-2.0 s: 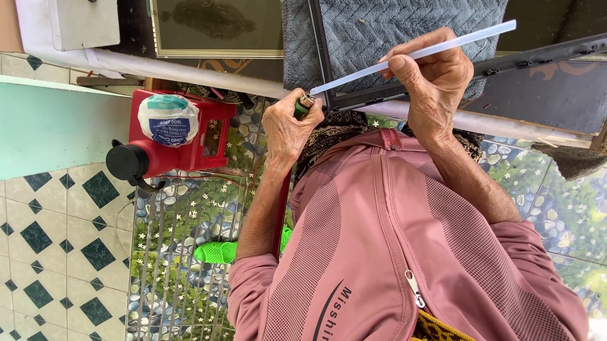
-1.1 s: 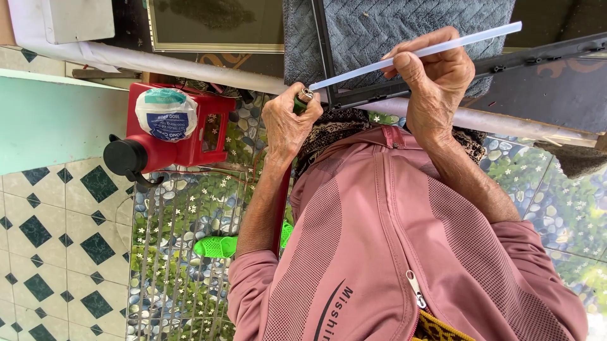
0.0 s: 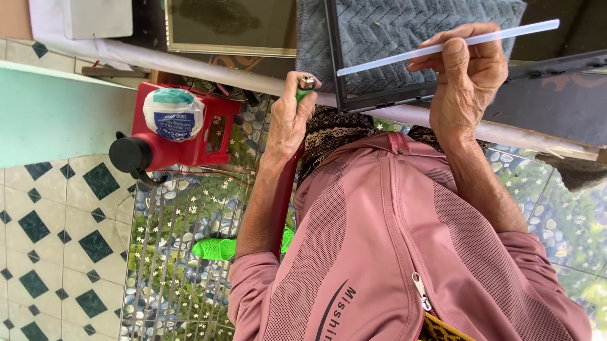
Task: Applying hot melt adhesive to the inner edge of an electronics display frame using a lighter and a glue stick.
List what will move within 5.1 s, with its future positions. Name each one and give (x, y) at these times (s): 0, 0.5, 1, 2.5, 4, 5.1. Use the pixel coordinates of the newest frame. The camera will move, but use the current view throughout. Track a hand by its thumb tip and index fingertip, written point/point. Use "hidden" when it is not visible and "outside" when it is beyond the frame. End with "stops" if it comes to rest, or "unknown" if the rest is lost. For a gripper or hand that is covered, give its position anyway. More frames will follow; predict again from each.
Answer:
green lighter: (304, 89) (313, 96) (310, 97) (317, 100) (310, 107) (306, 107)
translucent hot glue stick: (448, 46) (437, 78) (425, 93) (430, 76) (449, 60) (430, 58)
left hand: (314, 93)/(315, 87) (324, 96)/(317, 100) (323, 96)/(313, 102) (334, 97)/(325, 105) (326, 98)/(321, 120) (321, 96)/(306, 117)
right hand: (456, 46)/(451, 41) (421, 78)/(424, 72) (406, 90)/(410, 86) (424, 73)/(423, 70) (460, 56)/(460, 48) (435, 55)/(436, 48)

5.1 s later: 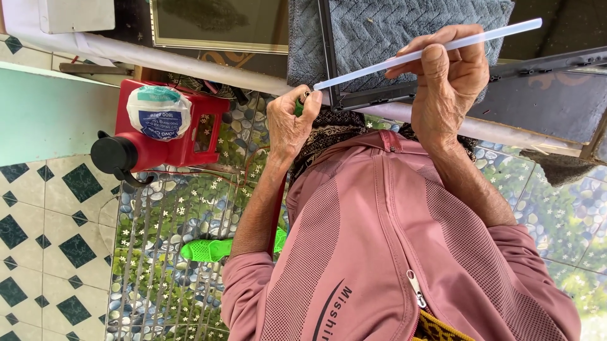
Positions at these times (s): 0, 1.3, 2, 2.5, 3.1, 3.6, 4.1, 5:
translucent hot glue stick: (428, 53) (417, 55) (412, 56) (411, 56) (416, 53) (407, 56) stops
right hand: (434, 50)/(433, 43) (422, 54)/(420, 47) (415, 53)/(416, 48) (415, 53)/(416, 47) (424, 52)/(423, 44) (412, 51)/(412, 49) stops

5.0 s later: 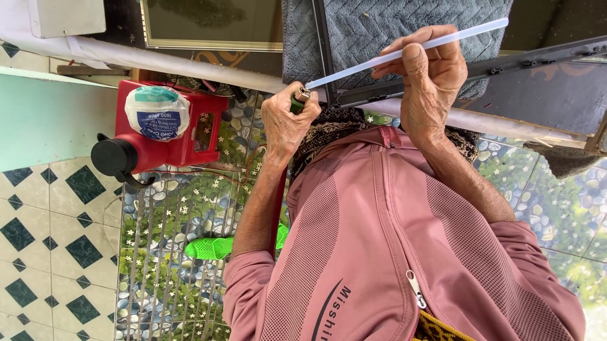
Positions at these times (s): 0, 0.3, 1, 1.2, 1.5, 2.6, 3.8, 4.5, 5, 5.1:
green lighter: (299, 100) (296, 96) (299, 98) (300, 98) (301, 98) (283, 94) (270, 90) (280, 83) (306, 95) (306, 101)
translucent hot glue stick: (407, 53) (423, 47) (420, 88) (416, 89) (425, 83) (552, 66) outside (590, 32) (477, 52) (467, 60)
left hand: (307, 98)/(297, 110) (308, 90)/(296, 108) (321, 95)/(313, 95) (321, 96)/(314, 97) (324, 92)/(318, 96) (303, 89)/(306, 92) (289, 89)/(294, 97) (299, 83)/(295, 96) (321, 100)/(322, 90) (322, 106)/(325, 97)
right hand: (412, 49)/(410, 44) (429, 41)/(426, 39) (402, 83)/(407, 80) (397, 86)/(402, 80) (409, 79)/(411, 73) (578, 53)/(573, 55) outside outside/(601, 27) (489, 48)/(479, 40) (476, 55)/(470, 48)

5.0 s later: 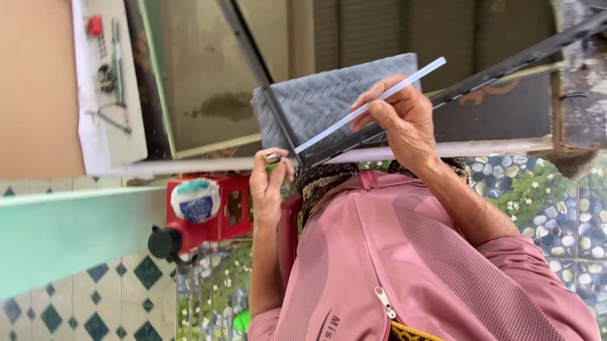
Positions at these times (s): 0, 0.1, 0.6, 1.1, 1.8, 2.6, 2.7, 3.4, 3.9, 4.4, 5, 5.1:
green lighter: (272, 161) (274, 165) (266, 161) (268, 165) (276, 166) (278, 169) (281, 167) (282, 168) (284, 168) (276, 169) (286, 167) (286, 167)
translucent hot glue stick: (371, 104) (363, 112) (370, 97) (355, 108) (348, 117) (341, 121) (339, 121) (335, 130) (340, 128) (346, 121) (336, 127) (336, 127)
left hand: (282, 162)/(285, 154) (285, 166)/(289, 158) (276, 161)/(277, 155) (279, 164)/(281, 164) (287, 164)/(283, 173) (285, 162)/(282, 174) (289, 162)/(284, 175) (289, 166)/(283, 177) (293, 165)/(285, 176) (285, 159)/(277, 177) (293, 165)/(286, 176) (295, 165)/(287, 177)
right hand: (375, 100)/(371, 96) (364, 108)/(363, 103) (371, 96)/(370, 90) (356, 107)/(353, 102) (346, 116)/(347, 111) (339, 120)/(341, 115) (337, 121)/(338, 116) (334, 128)/(336, 125) (339, 126)/(341, 121) (348, 117)/(350, 114) (336, 124)/(338, 121) (335, 124)/(338, 121)

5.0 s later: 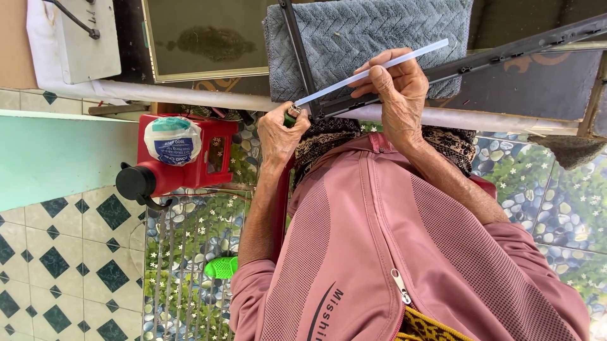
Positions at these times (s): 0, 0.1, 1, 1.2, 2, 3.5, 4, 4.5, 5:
translucent hot glue stick: (372, 72) (371, 72) (373, 72) (386, 70) (376, 97) (351, 102) (364, 97) (366, 97) (360, 102)
left hand: (300, 114)/(291, 126) (302, 115)/(291, 127) (303, 116)/(291, 127) (301, 117)/(289, 128) (310, 116)/(302, 127) (314, 117)/(309, 123) (315, 118)/(309, 126) (322, 125)/(310, 125) (323, 129)/(304, 128)
right hand: (374, 68)/(375, 65) (373, 69)/(374, 66) (374, 68)/(375, 65) (382, 68)/(384, 63) (360, 98)/(361, 93) (333, 102)/(329, 98) (343, 98)/(339, 94) (343, 99)/(338, 95) (341, 106)/(336, 100)

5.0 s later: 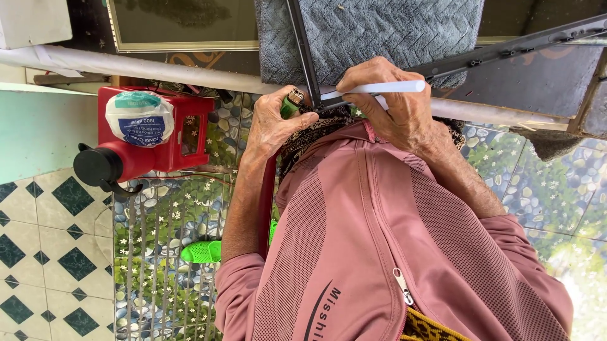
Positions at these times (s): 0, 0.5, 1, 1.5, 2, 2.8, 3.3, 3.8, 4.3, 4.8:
green lighter: (292, 102) (293, 102) (293, 102) (293, 102) (288, 98) (278, 94) (280, 94) (265, 93) (267, 95) (287, 103)
translucent hot glue stick: (373, 88) (354, 106) (367, 77) (390, 66) (438, 43) (439, 41) (443, 45) (443, 44) (456, 41) (452, 69)
left hand: (319, 113)/(298, 112) (315, 111)/(306, 102) (320, 109)/(304, 104) (320, 109)/(304, 105) (313, 99)/(304, 104) (301, 92)/(296, 97) (303, 93)/(296, 98) (290, 90)/(285, 94) (292, 92)/(285, 99) (316, 102)/(307, 103)
right hand: (351, 92)/(345, 84) (334, 100)/(331, 101) (337, 83)/(349, 75) (349, 75)/(361, 67) (395, 55)/(402, 44) (404, 52)/(406, 44) (420, 51)/(418, 47) (418, 53)/(415, 48) (431, 45)/(434, 39) (436, 63)/(435, 53)

